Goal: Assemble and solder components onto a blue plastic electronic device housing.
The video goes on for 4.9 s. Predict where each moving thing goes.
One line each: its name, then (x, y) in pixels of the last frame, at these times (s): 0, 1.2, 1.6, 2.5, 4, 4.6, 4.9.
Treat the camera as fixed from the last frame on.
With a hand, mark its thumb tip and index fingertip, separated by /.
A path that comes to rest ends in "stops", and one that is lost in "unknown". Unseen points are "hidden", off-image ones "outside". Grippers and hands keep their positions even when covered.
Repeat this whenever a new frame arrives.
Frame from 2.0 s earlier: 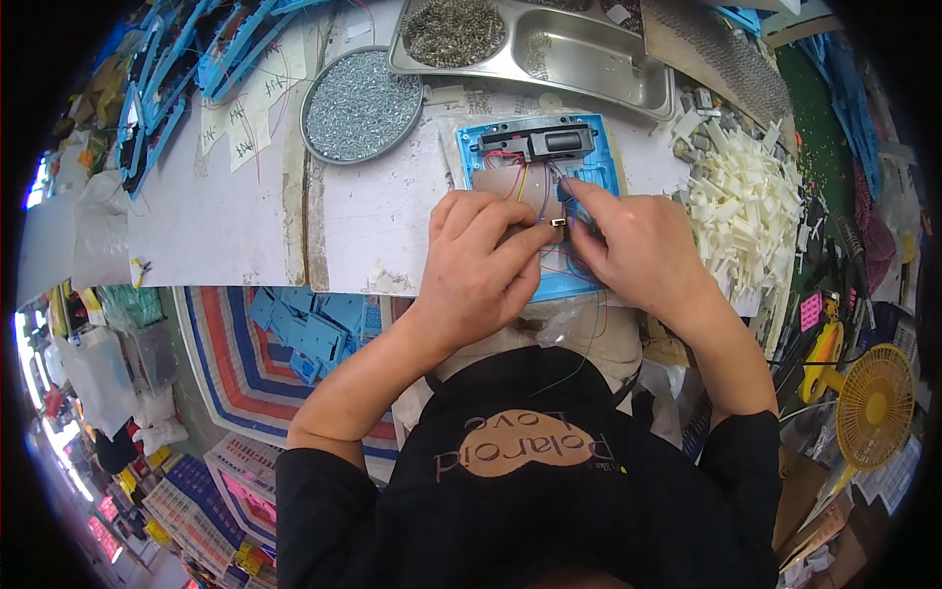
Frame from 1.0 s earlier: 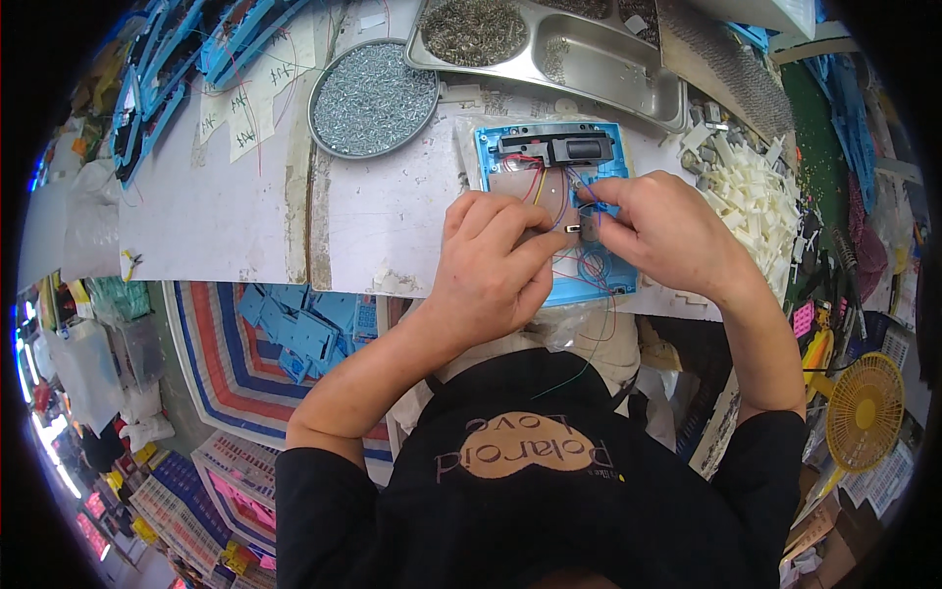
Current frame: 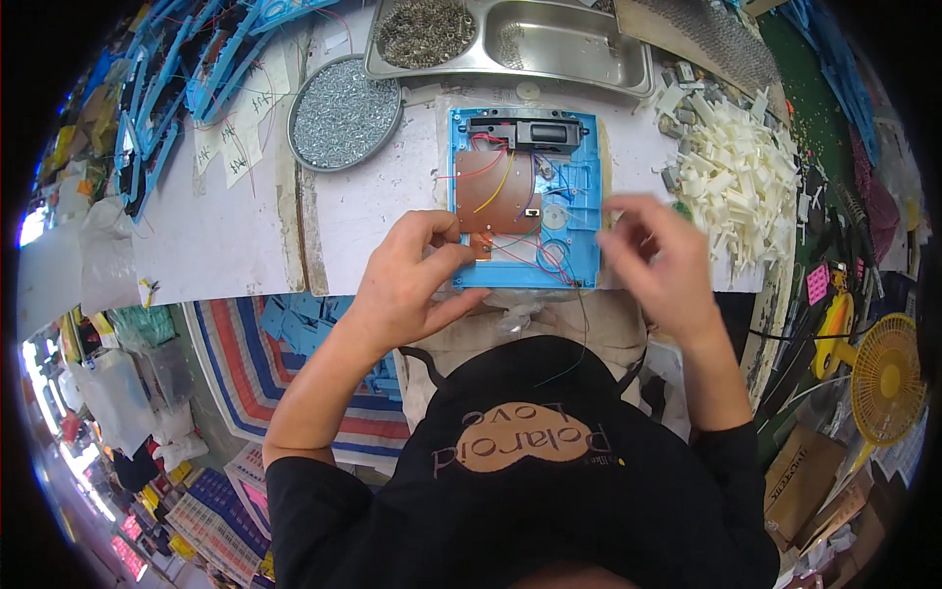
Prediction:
white plastic latch piece: hidden hidden hidden hidden (648, 264) (631, 303) (665, 291)
left hand: (474, 290)/(475, 253) (495, 309)/(500, 295) (470, 302)/(488, 267) (442, 313)/(482, 284) (562, 247)/(572, 241) (585, 272)/(583, 274) (566, 187)/(563, 178)

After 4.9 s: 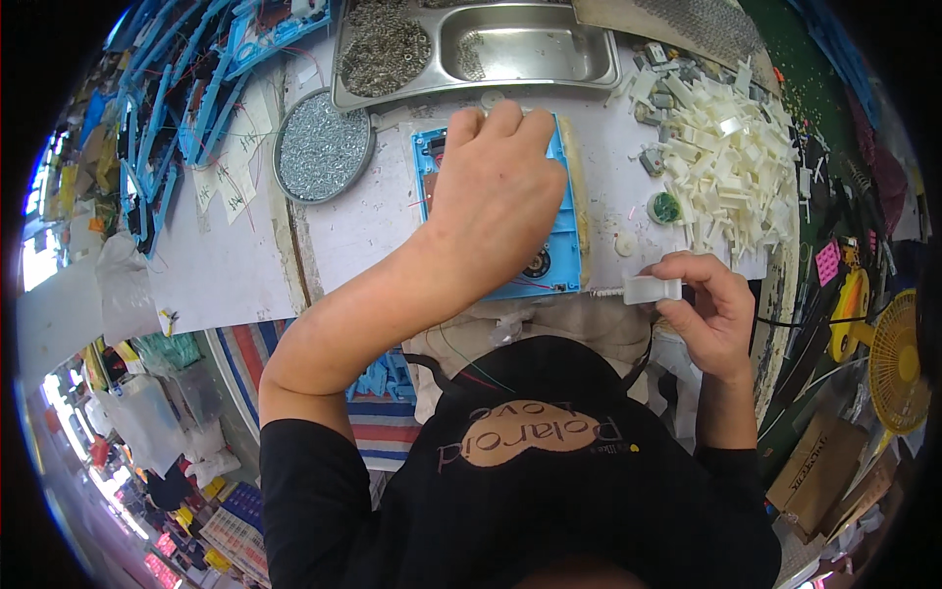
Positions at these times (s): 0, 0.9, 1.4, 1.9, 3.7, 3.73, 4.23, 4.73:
white plastic latch piece: (648, 290) (643, 243) (570, 225) (545, 223) stops
small silver motor: hidden hidden hidden hidden (668, 154) (671, 154) (660, 177) (624, 228)
left hand: (540, 193)/(534, 185) (536, 231)/(537, 219) (502, 213)/(499, 197) (506, 216)/(503, 200) (512, 213)/(518, 185) (509, 216)/(519, 185) (487, 210)/(524, 176) (616, 231)/(608, 225)
right hand: (655, 303)/(654, 269) (654, 259)/(657, 229) (596, 243)/(589, 213) (570, 239)/(562, 211) (683, 165)/(681, 136) (685, 168)/(684, 139) (654, 194)/(656, 154) (635, 255)/(640, 225)

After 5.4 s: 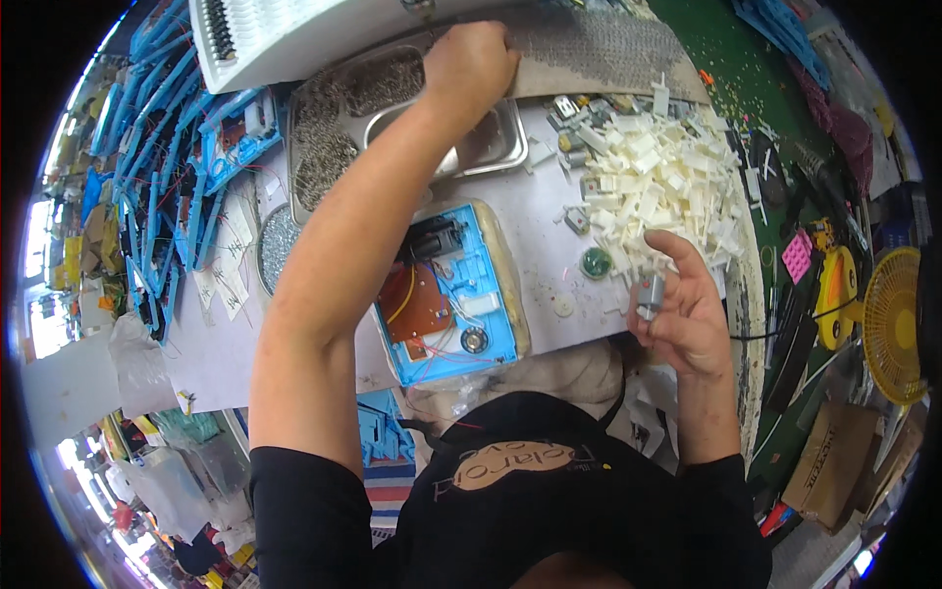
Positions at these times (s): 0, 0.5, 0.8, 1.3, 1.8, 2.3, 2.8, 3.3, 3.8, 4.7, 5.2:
small silver motor: (649, 293) (623, 247) (612, 264) (623, 279) (641, 272) (624, 255) (621, 250) (603, 253) (509, 333) (494, 354) (502, 345)
left hand: (515, 53)/(499, 46) (505, 72)/(496, 66) (499, 68)/(491, 64) (522, 57)/(509, 53) (524, 90)/(520, 85) (461, 209)/(482, 197) (464, 351)/(469, 331) (483, 378)/(485, 363) (500, 364)/(478, 331) (480, 359)/(472, 352) (482, 358)/(473, 344)
right hand: (650, 327)/(642, 259) (635, 267)/(623, 230) (621, 286)/(607, 245) (633, 299)/(617, 252) (647, 292)/(637, 245) (631, 279)/(618, 232) (637, 266)/(618, 230) (618, 263)/(594, 238) (517, 363)/(491, 309) (514, 370)/(487, 356) (525, 354)/(499, 344)

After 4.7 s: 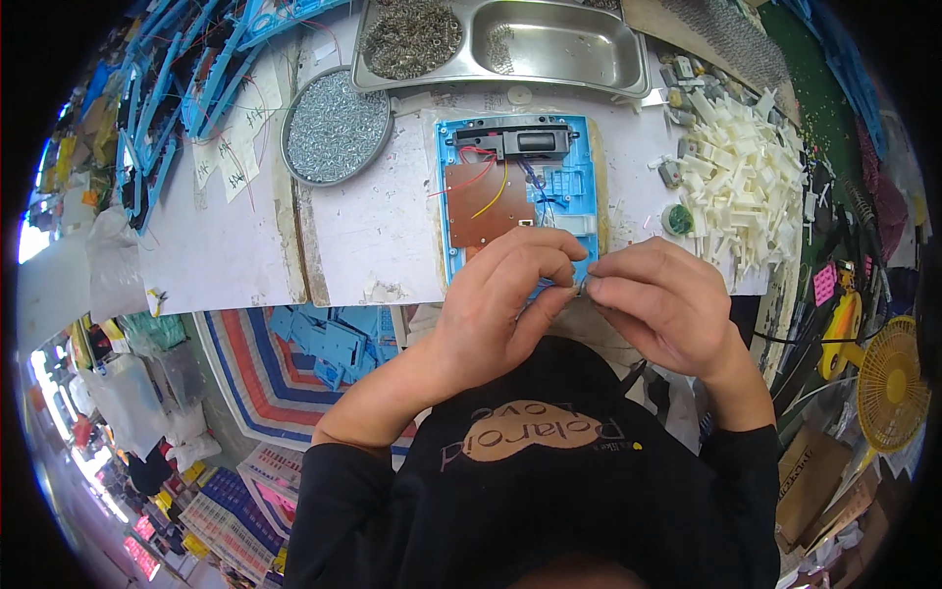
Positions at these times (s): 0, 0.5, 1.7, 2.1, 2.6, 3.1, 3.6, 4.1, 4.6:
small silver motor: (587, 283) (592, 276) (575, 185) stops
black soldering iron: hidden hidden hidden hidden hidden hidden hidden (845, 270) (840, 342)
left hand: (560, 287)/(564, 274) (560, 286)/(565, 266) (452, 231)/(448, 206) (455, 214)/(449, 200) (531, 235)/(525, 219) (539, 219)/(555, 201) (551, 198)/(555, 183) (534, 194)/(534, 182) (548, 204)/(547, 192)
right hand: (600, 306)/(595, 282) (612, 292)/(603, 272) (593, 198)/(592, 173) (560, 186)/(530, 170) (558, 168)/(556, 150) (576, 140)/(565, 130) (604, 119)/(577, 81) (862, 259)/(863, 254) (845, 338)/(844, 329)

